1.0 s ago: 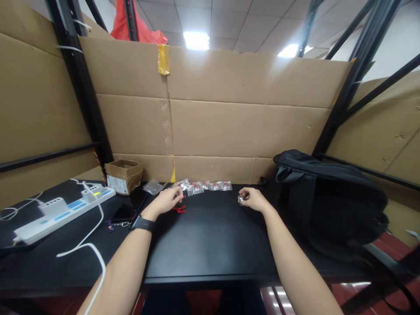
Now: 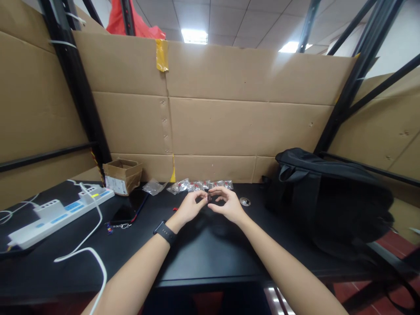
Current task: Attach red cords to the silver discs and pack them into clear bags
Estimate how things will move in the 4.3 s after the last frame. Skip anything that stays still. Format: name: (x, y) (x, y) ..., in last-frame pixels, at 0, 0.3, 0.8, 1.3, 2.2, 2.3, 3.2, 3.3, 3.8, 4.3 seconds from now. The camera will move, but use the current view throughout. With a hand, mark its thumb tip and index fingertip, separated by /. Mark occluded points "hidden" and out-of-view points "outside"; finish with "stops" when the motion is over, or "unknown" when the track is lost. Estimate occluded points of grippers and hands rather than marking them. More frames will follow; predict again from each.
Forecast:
silver disc: (209, 199) (209, 199) (209, 199) (207, 201) (208, 197) (208, 200) (226, 204) (226, 203) (226, 203) hidden
silver disc: (245, 202) (245, 202) (245, 202) (245, 202) (245, 202) (245, 202) (244, 202) (244, 202) (244, 202) (219, 192)
red cord: (207, 198) (208, 199) (208, 199) hidden hidden hidden (228, 202) (225, 200) (225, 200) hidden
red cord: hidden hidden hidden hidden hidden hidden (183, 211) (183, 211) (188, 200) (207, 197)
left hand: (210, 199)/(211, 200) (211, 199)/(212, 199) (210, 201)/(211, 203) (208, 202)/(209, 203) (210, 200)/(210, 203) (211, 200)/(209, 205) (183, 206)/(183, 208) (184, 206)/(183, 209) (193, 198)/(190, 201) (208, 199)/(208, 198)
right hand: (211, 207)/(211, 192) (211, 206)/(211, 192) (211, 206)/(210, 193) (210, 208)/(209, 195) (210, 203)/(210, 200) (212, 201)/(210, 199) (228, 197)/(228, 199) (233, 195)/(231, 193) (245, 206)/(242, 199) (222, 201)/(221, 189)

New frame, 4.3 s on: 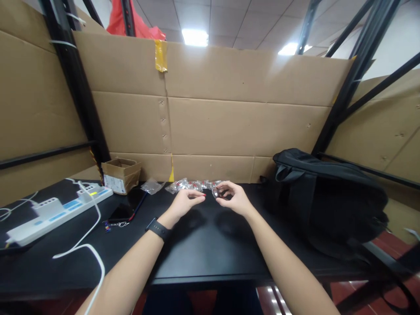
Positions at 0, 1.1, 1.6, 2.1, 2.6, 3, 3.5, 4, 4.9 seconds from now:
silver disc: (215, 191) (208, 195) (207, 195) (207, 195) (208, 195) (207, 196) (210, 198) (207, 199) (206, 212)
red cord: (204, 195) (205, 195) (204, 193) (204, 193) (203, 193) (206, 194) (205, 191) (205, 188) (208, 207)
left hand: (205, 198)/(205, 196) (208, 197)/(208, 196) (208, 198)/(208, 196) (209, 195)/(210, 197) (207, 195)/(207, 196) (206, 195)/(207, 195) (208, 194)/(209, 195) (204, 192)/(207, 189) (209, 207)/(208, 208)
right hand: (219, 199)/(218, 188) (210, 203)/(209, 191) (209, 204)/(208, 191) (208, 203)/(208, 191) (208, 201)/(211, 190) (208, 198)/(210, 195) (212, 196)/(212, 195) (212, 201)/(211, 202) (224, 196)/(221, 191)

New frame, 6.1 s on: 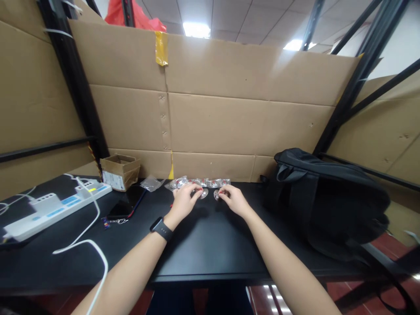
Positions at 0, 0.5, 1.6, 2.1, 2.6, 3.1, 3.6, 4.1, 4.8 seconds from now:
silver disc: (217, 194) (208, 194) (221, 188) (222, 190) (227, 187) (226, 189) (227, 189) (233, 185) (233, 188)
red cord: (220, 192) hidden (214, 190) (215, 192) (221, 190) (220, 191) (220, 191) (225, 189) (232, 187)
clear plastic bag: (152, 184) (152, 184) (152, 183) (151, 177) (158, 171) (164, 177) (176, 185) (199, 202) (213, 203)
left hand: (202, 191)/(203, 192) (206, 193)/(205, 194) (148, 182)/(145, 180) (145, 177)/(146, 177) (148, 171)/(148, 163) (164, 179)/(163, 179) (173, 185)/(173, 187) (197, 197)/(195, 187) (211, 212)/(214, 208)
right hand: (219, 194)/(219, 196) (210, 195)/(209, 193) (217, 193)/(218, 184) (216, 194)/(217, 185) (222, 191)/(223, 183) (221, 191)/(222, 185) (221, 191)/(222, 185) (226, 188)/(227, 181) (226, 194)/(228, 187)

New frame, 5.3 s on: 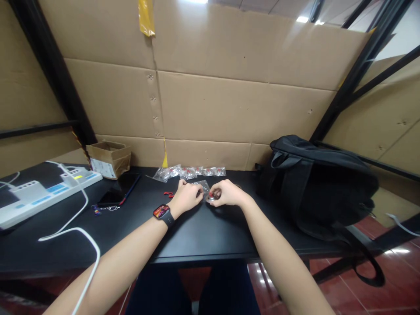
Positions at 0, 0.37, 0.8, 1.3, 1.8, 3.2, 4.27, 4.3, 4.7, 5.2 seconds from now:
silver disc: (216, 194) (211, 192) (210, 191) (207, 194) hidden hidden (204, 188) (204, 187) (206, 187) hidden
clear plastic bag: (203, 188) (201, 186) (199, 184) (200, 185) (200, 185) (205, 184) (202, 188) (202, 188) (203, 187) (209, 173)
left hand: (203, 193)/(202, 195) (203, 191)/(202, 196) (202, 190)/(202, 193) (200, 195)/(204, 194) (200, 195)/(207, 189) (198, 186)/(199, 186) (197, 186)/(200, 184) (197, 186)/(200, 184) (186, 180)/(189, 173) (153, 179)/(159, 178)
right hand: (212, 203)/(211, 198) (206, 201)/(209, 196) (204, 198)/(209, 195) (212, 197)/(207, 197) (205, 193)/(208, 192) (213, 185)/(213, 188) (206, 190)/(204, 186) (205, 191)/(204, 186) (208, 189)/(207, 184) (210, 172)/(210, 168)

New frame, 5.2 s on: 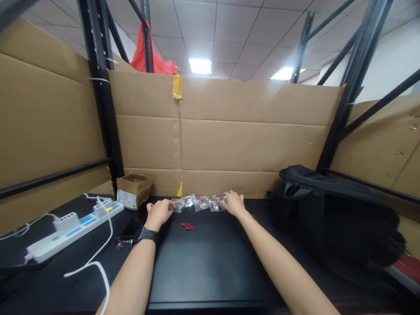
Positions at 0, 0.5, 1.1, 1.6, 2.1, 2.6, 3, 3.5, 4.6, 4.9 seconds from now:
silver disc: (252, 219) (252, 218) (248, 219) (235, 209) (225, 212) (224, 213) (223, 212) (221, 214) hidden hidden
red cord: (186, 225) (186, 225) (188, 226) (200, 205) (218, 212) (219, 212) (220, 211) hidden (224, 220) (225, 221)
clear plastic bag: (223, 203) (233, 202) (233, 202) hidden hidden hidden hidden hidden hidden hidden
clear plastic bag: (177, 207) (218, 216) stops
left hand: (170, 211)/(176, 209) (220, 228)/(224, 222) (186, 226)/(187, 223) (200, 207)/(200, 207) (219, 213)/(219, 212) (221, 212)/(222, 214) (217, 213)/(219, 213) (218, 213)/(220, 215) (222, 221)/(225, 218) (223, 224)/(224, 225)
right hand: (224, 202)/(223, 197) (251, 226)/(248, 214) (249, 223)/(245, 214) (234, 215)/(232, 205) (222, 221)/(223, 208) (222, 222)/(223, 209) (221, 220)/(223, 210) (222, 216)/(223, 212) (227, 220)/(225, 221) (227, 219)/(225, 221)

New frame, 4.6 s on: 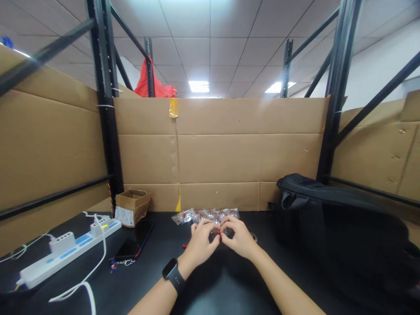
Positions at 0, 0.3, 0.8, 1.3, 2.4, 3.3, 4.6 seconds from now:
silver disc: (254, 237) (254, 237) (254, 237) (248, 236) (231, 222) (212, 230) (212, 227)
red cord: (220, 234) (220, 235) (192, 221) (191, 230) hidden hidden hidden
red cord: (185, 246) (185, 246) (185, 246) (185, 246) (207, 225) (211, 229) (212, 226)
left hand: (218, 235)/(222, 232) (220, 239)/(221, 240) (194, 223)/(195, 223) (194, 230)/(193, 226) (208, 224)/(208, 225) (213, 231)/(215, 232) (214, 229)/(215, 228)
right hand: (223, 234)/(221, 235) (223, 233)/(221, 235) (247, 226)/(245, 219) (252, 243)/(247, 229) (233, 229)/(232, 216) (213, 242)/(216, 227) (215, 239)/(217, 226)

